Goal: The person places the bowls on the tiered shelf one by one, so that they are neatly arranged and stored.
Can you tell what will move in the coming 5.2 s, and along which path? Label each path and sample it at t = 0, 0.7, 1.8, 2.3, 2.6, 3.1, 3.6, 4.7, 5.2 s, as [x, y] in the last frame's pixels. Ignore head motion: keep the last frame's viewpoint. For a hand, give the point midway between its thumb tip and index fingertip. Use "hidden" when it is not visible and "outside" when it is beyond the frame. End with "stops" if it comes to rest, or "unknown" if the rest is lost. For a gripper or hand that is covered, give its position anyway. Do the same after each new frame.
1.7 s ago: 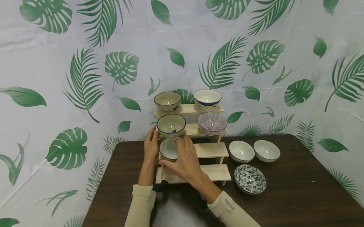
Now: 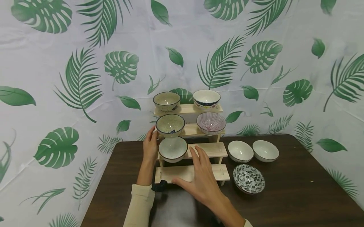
right hand: [183, 162] [195, 158] [214, 156] [226, 155] [231, 155] [236, 156] [243, 163] [245, 175] [244, 175]

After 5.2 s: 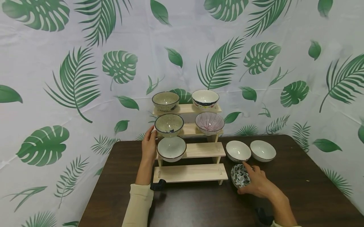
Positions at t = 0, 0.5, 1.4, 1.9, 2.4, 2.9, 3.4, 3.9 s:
black and white floral bowl: [246, 177] [247, 178] [240, 169] [237, 164] [235, 160] [234, 156] [231, 153] [229, 151]
right hand: [242, 175] [243, 175] [236, 166] [232, 162] [230, 158] [227, 153] [226, 151] [224, 149]

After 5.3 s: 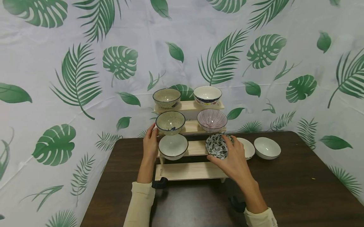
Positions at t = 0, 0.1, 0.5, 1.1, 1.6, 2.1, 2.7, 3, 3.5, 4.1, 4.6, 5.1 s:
right hand: [218, 145] [217, 145] [215, 144] [213, 144] [212, 144] [211, 144] [210, 144] [211, 145] [218, 145] [231, 141] [239, 139] [247, 138]

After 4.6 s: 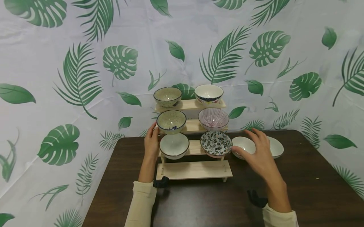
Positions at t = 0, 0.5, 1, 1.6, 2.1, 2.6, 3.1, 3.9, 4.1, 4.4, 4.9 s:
right hand: [241, 139] [249, 137] [255, 136] [260, 136] [264, 137] [268, 139] [268, 141] [269, 145] stops

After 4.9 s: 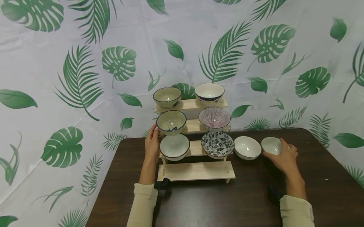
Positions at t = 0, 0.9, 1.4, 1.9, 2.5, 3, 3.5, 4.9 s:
white bowl with brown rim: [274, 148] [277, 141] [267, 141] [264, 142] [262, 143] [260, 144] [259, 146] [242, 156]
right hand: [275, 145] [277, 138] [267, 137] [264, 137] [262, 138] [259, 139] [258, 140] [238, 152]

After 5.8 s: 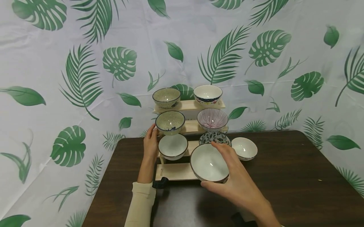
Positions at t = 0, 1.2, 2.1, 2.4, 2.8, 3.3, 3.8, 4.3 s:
white bowl with brown rim: [210, 164] [187, 170] [184, 175] [183, 176] [182, 176] [181, 176] [180, 175] [177, 174]
right hand: [207, 162] [184, 170] [181, 174] [181, 175] [180, 176] [179, 176] [178, 174] [175, 175]

